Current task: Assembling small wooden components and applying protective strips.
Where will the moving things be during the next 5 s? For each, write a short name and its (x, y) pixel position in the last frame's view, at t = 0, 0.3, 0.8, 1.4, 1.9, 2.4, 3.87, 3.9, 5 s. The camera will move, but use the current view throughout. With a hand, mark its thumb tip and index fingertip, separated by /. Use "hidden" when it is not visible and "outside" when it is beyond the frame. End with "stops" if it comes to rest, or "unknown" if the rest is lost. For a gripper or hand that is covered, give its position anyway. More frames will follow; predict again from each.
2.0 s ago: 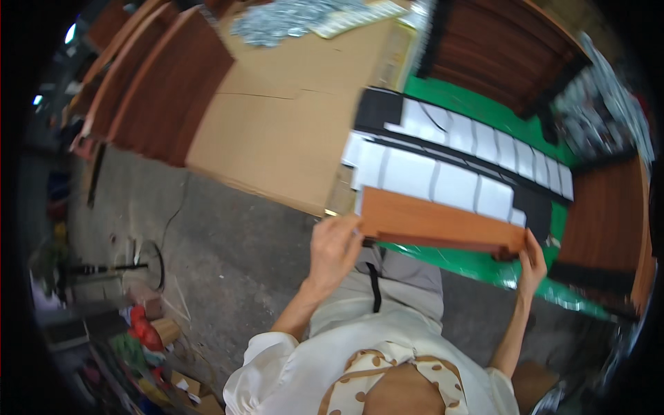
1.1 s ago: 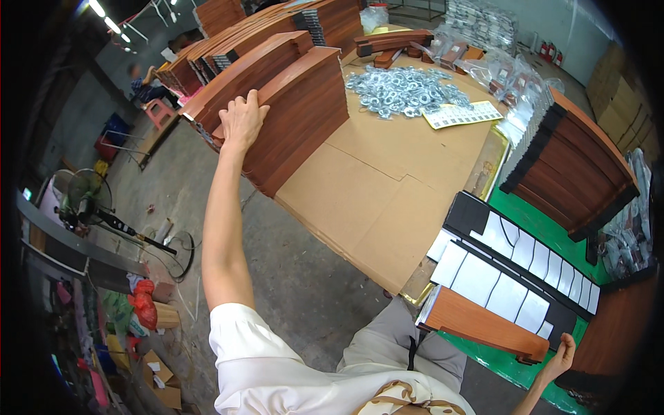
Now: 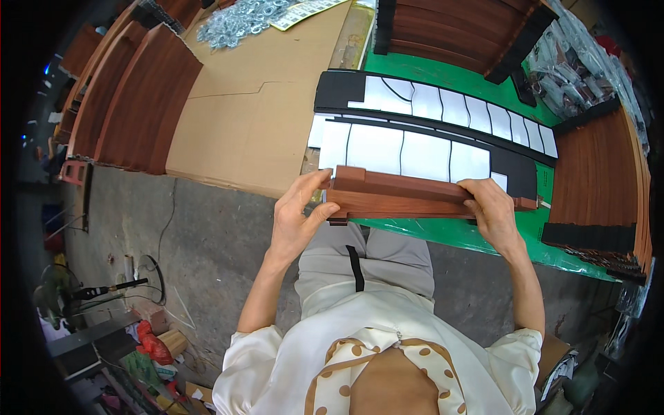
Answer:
reddish-brown wooden board: (425, 194) (421, 193) (451, 203) stops
small black protective strip: hidden (355, 90) (355, 90) (358, 89) (344, 124) (340, 209) (336, 196) (338, 196) (358, 198)
left hand: (339, 207)/(324, 169) (333, 210)/(329, 185) (342, 124)/(346, 110) (349, 123)/(349, 111) (347, 140)/(344, 132) (337, 217)/(331, 194) (339, 210)/(334, 188) (338, 209)/(334, 187) (365, 160)/(381, 136)
right hand: (468, 202)/(465, 185) (462, 208)/(457, 185) (378, 106)/(374, 97) (372, 96)/(372, 94) (374, 140)/(368, 126) (368, 216)/(361, 194) (364, 205)/(360, 186) (365, 204)/(362, 185) (519, 164)/(519, 156)

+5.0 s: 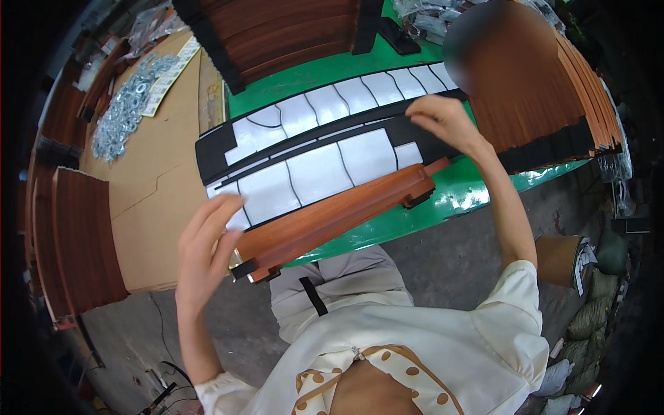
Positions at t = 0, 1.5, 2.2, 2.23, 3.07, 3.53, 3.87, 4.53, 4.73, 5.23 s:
small black protective strip: hidden (426, 130) (425, 168) (425, 168) (420, 170) (421, 170) (424, 167) (422, 167) (430, 161) (433, 163)
left hand: (239, 233)/(240, 202) (415, 136)/(402, 133) (412, 184)/(404, 170) (412, 185)/(404, 171) (411, 184)/(406, 172) (414, 181)/(407, 171) (415, 180)/(408, 171) (414, 179)/(409, 170) (416, 181)/(427, 167) (407, 209)/(416, 190)
right hand: (413, 123)/(409, 114) (435, 139)/(434, 126) (437, 174)/(433, 159) (437, 173)/(434, 158) (433, 174)/(428, 159) (433, 175)/(428, 159) (438, 167)/(433, 153) (436, 166)/(433, 156) (434, 160)/(429, 148) (447, 142)/(432, 133)

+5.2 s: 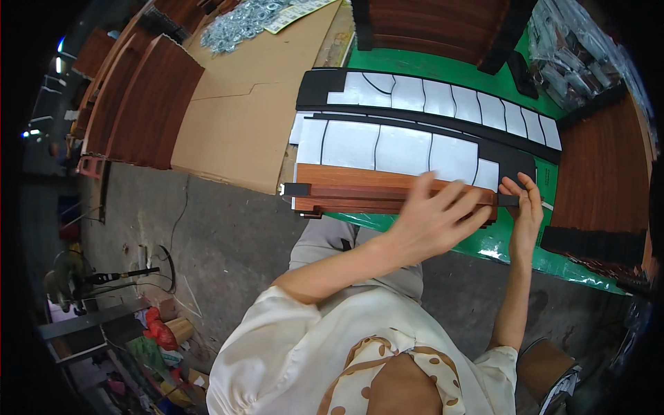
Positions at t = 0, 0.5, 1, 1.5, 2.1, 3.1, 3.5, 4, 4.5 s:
reddish-brown wooden board: (399, 195) (383, 177) stops
reddish-brown wooden board: (128, 88) (128, 88) (128, 88) (130, 89) (435, 95) (421, 187) stops
small black protective strip: hidden hidden hidden hidden (328, 83) (328, 83) (338, 86) (332, 76) (276, 109)
left hand: (467, 220)/(484, 207) (286, 198)/(285, 183) (153, 134)/(140, 123) (128, 122)/(117, 118) (369, 221)/(392, 179) (289, 132)/(293, 116) (335, 122)/(337, 109) (327, 113)/(328, 104) (288, 120)/(285, 110)
right hand: (528, 189)/(520, 174) (523, 199)/(521, 192) (548, 184)/(549, 174) (534, 181)/(531, 175) (424, 140)/(430, 95) (416, 121)/(405, 101) (353, 95)/(350, 91) (346, 79)/(346, 76) (307, 123)/(298, 104)

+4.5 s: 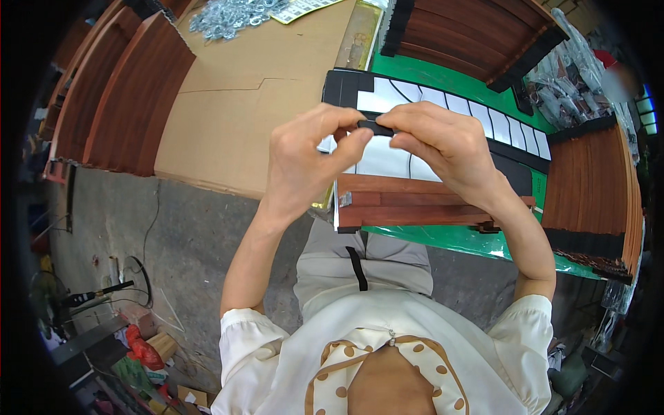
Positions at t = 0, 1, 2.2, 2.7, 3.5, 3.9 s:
small black protective strip: (375, 127) (363, 200) (366, 194) (362, 201) stops
small black protective strip: hidden hidden hidden hidden (494, 163) (532, 153)
left hand: (363, 136)/(358, 123) (358, 211)/(350, 188) (349, 208)/(361, 193) (336, 190)/(339, 168) (465, 185)/(476, 188) (512, 154)/(510, 153)
right hand: (391, 144)/(391, 123) (378, 209)/(375, 191) (383, 206)/(383, 201) (544, 166)/(542, 154) (494, 177)/(493, 172) (537, 161)/(538, 157)

